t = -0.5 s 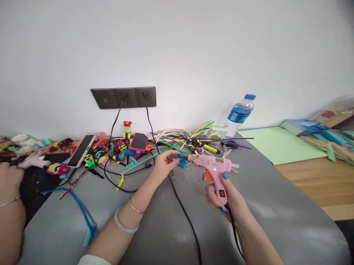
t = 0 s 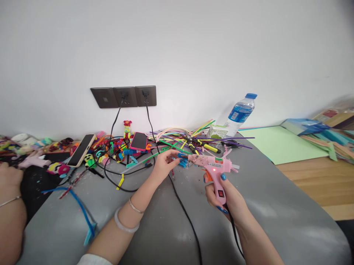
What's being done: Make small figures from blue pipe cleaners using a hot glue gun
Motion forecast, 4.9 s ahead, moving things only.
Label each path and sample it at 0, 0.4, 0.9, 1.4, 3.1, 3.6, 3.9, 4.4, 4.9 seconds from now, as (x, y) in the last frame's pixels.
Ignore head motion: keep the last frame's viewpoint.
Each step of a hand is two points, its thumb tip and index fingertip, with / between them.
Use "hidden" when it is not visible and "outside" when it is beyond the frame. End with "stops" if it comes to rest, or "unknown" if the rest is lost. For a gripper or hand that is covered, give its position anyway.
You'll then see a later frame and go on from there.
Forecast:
pink hot glue gun: (215, 169) (216, 169) (217, 170) (220, 169) (244, 172) stops
folded blue pipe cleaner figure: (182, 156) (182, 156) (182, 154) (181, 153) (174, 149) (176, 151) (175, 149) (173, 148) (172, 146)
short blue pipe cleaner piece: hidden hidden (185, 162) (185, 162) (185, 162) (185, 162) (185, 162) (185, 161) (186, 151)
left hand: (183, 160)/(181, 156) (182, 159)/(180, 155) (181, 157)/(178, 154) (180, 157)/(177, 153) (174, 152)/(171, 149) (176, 153)/(172, 150) (175, 152)/(171, 149) (172, 148)/(169, 148) (172, 148)/(169, 147)

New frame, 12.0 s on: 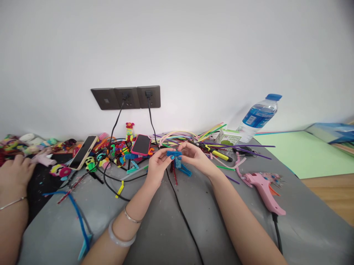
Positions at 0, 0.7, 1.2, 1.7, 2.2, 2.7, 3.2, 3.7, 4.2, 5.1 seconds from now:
right hand: (177, 157)/(179, 153) (181, 152)/(180, 150) (183, 151)/(184, 150) (182, 151)/(183, 150) stops

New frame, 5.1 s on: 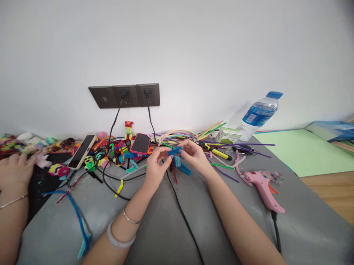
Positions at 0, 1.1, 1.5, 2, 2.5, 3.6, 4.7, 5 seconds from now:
left hand: (172, 156)/(171, 151) (170, 153)/(167, 146) (170, 152)/(166, 145) (167, 150)/(167, 149) (171, 153)/(170, 149) (173, 156)/(170, 153) (169, 152)/(168, 149) (169, 151)/(167, 149)
right hand: (179, 149)/(179, 149) (181, 148)/(181, 147) (180, 150)/(181, 148) (180, 150)/(179, 148) (181, 147)/(179, 148) (180, 149)/(183, 151) (183, 150)/(180, 147) (186, 143)/(184, 145)

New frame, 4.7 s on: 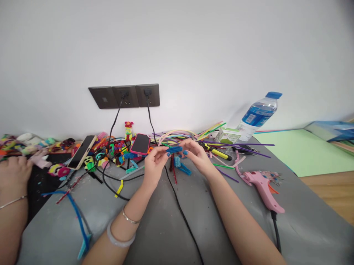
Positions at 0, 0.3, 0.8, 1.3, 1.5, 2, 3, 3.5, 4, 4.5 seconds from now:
right hand: (183, 150)/(180, 147) (185, 144)/(184, 145) (191, 140)/(191, 147) (186, 141)/(184, 144) (185, 142)/(182, 143) (186, 142)/(188, 147) (185, 145)/(181, 143) (182, 149)/(180, 148) (182, 149)/(183, 149) (183, 150)/(184, 151)

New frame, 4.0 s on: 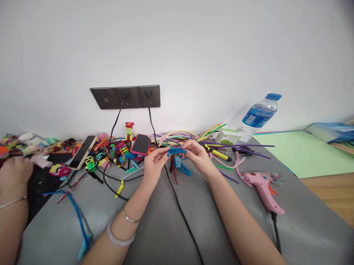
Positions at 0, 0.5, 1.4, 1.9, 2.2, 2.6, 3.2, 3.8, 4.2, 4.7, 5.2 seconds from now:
pink hot glue gun: (261, 187) (261, 187) (261, 187) (261, 187) (261, 187) (261, 187) (261, 187) (267, 187) (252, 185) (225, 181) (217, 179)
folded blue pipe cleaner figure: (176, 151) (177, 152) (177, 152) (177, 152) (174, 153) (173, 154) (174, 155) (181, 160) (181, 160) (183, 162) (184, 163)
left hand: (170, 153)/(169, 148) (170, 154)/(169, 150) (173, 157)/(171, 153) (175, 159)/(172, 153) (173, 157)/(170, 152) (175, 157)/(172, 152) (176, 158)/(171, 154) (183, 165)/(178, 158) (184, 165)/(180, 159) (186, 167)/(182, 162) (187, 169)/(183, 164)
right hand: (183, 150)/(183, 150) (184, 151)/(184, 152) (180, 152)/(183, 148) (180, 152)/(182, 149) (178, 153)/(181, 152) (177, 158)/(177, 155) (214, 147)/(213, 149) (265, 195)/(270, 191) unknown

